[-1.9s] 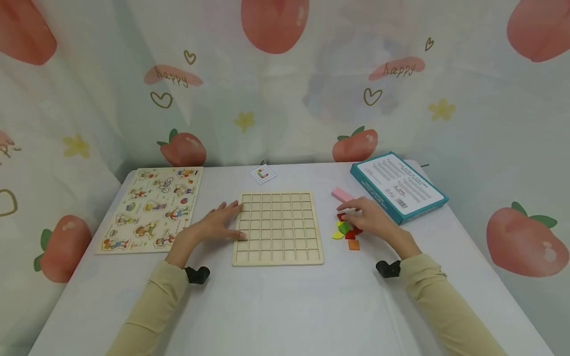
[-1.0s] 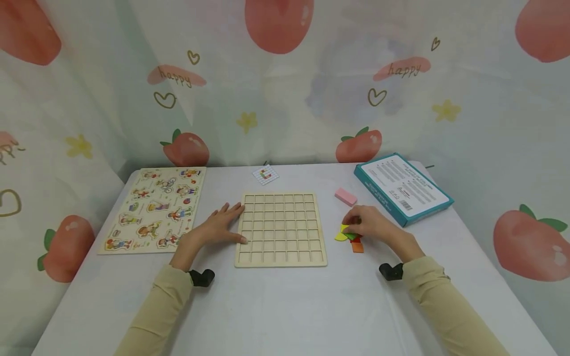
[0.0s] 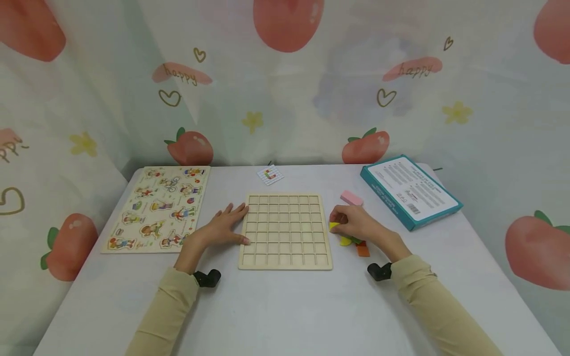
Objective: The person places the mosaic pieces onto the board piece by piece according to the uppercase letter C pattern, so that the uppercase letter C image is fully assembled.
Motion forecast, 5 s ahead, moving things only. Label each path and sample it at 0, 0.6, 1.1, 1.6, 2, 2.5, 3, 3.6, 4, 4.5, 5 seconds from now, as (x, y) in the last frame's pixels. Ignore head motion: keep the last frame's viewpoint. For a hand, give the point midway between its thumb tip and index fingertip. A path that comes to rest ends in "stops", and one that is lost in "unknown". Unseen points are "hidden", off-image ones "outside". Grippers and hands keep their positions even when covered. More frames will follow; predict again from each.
yellow quarter-circle tile: (334, 225) (319, 212) (303, 204) (295, 206) stops
right hand: (340, 226) (327, 214) (311, 205) (302, 204) (303, 204) (307, 204) (323, 209) (355, 216) (367, 218) (367, 221) (359, 214)

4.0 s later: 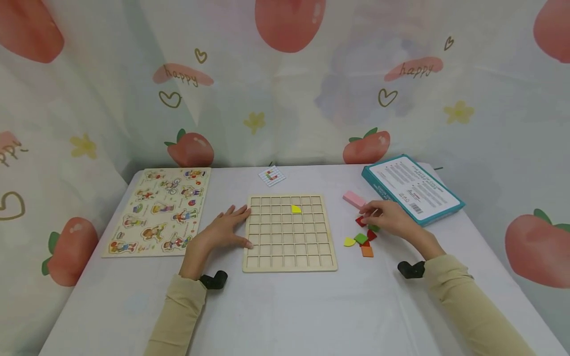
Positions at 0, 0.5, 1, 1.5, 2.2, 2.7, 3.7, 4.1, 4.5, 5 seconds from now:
red square tile: (361, 221) (361, 220) (354, 218) (334, 212) (307, 208) (294, 206) (286, 208) stops
right hand: (370, 218) (370, 221) (362, 214) (344, 208) (318, 206) (306, 205) (299, 207) (310, 205) (326, 212) (344, 226)

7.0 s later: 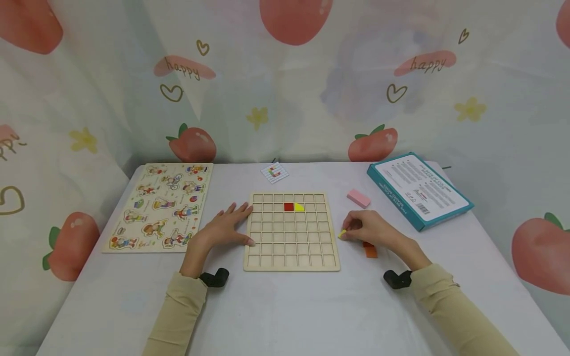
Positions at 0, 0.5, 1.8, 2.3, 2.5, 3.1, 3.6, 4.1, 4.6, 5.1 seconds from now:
yellow quarter-circle tile: (343, 233) (333, 225) (291, 207) (278, 206) stops
right hand: (353, 232) (343, 223) (303, 205) (290, 202) (289, 202) (289, 203) (301, 203) (323, 210) (345, 219) (366, 229)

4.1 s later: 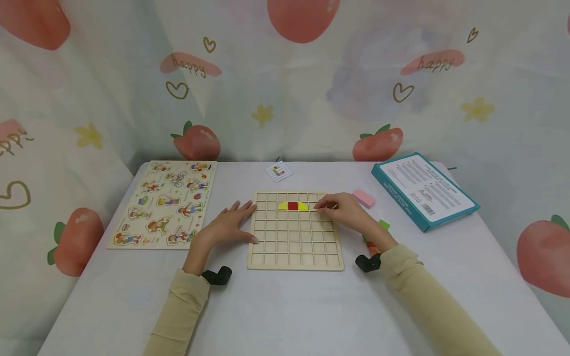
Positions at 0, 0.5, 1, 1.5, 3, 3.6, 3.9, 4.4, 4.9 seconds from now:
green square tile: (370, 237) (370, 237) (370, 237) (367, 237) (338, 226) (313, 218) (305, 215) (292, 213) (284, 213)
right hand: (327, 210) (349, 218) (371, 229) (375, 235) (346, 220) (325, 216) (318, 213) (304, 212) (296, 213)

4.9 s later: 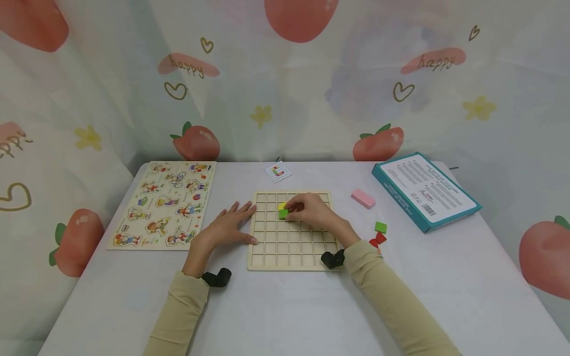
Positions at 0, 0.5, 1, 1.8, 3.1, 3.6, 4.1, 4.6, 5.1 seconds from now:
green square tile: (380, 227) (380, 227) (380, 227) hidden (380, 226) (377, 227) (363, 221) (341, 222) (320, 221)
right hand: (296, 213) (295, 214) (308, 213) (352, 224) (392, 226) (389, 226) (373, 219) (351, 219) (330, 219)

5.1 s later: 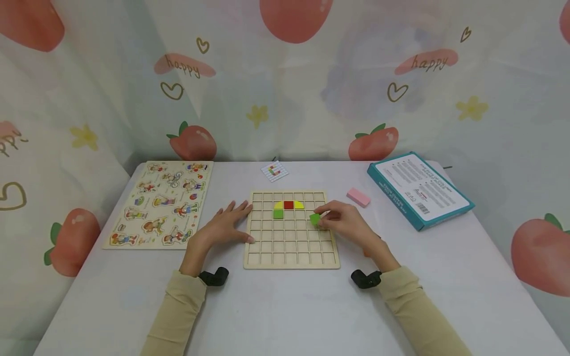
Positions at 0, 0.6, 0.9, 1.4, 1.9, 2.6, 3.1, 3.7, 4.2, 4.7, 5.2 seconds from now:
green square tile: (315, 220) (299, 218) (291, 221) (282, 222) stops
right hand: (326, 218) (310, 217) (303, 220) (292, 222) (289, 223) (303, 224) (327, 229) (361, 234) (374, 236) (383, 237) (380, 235)

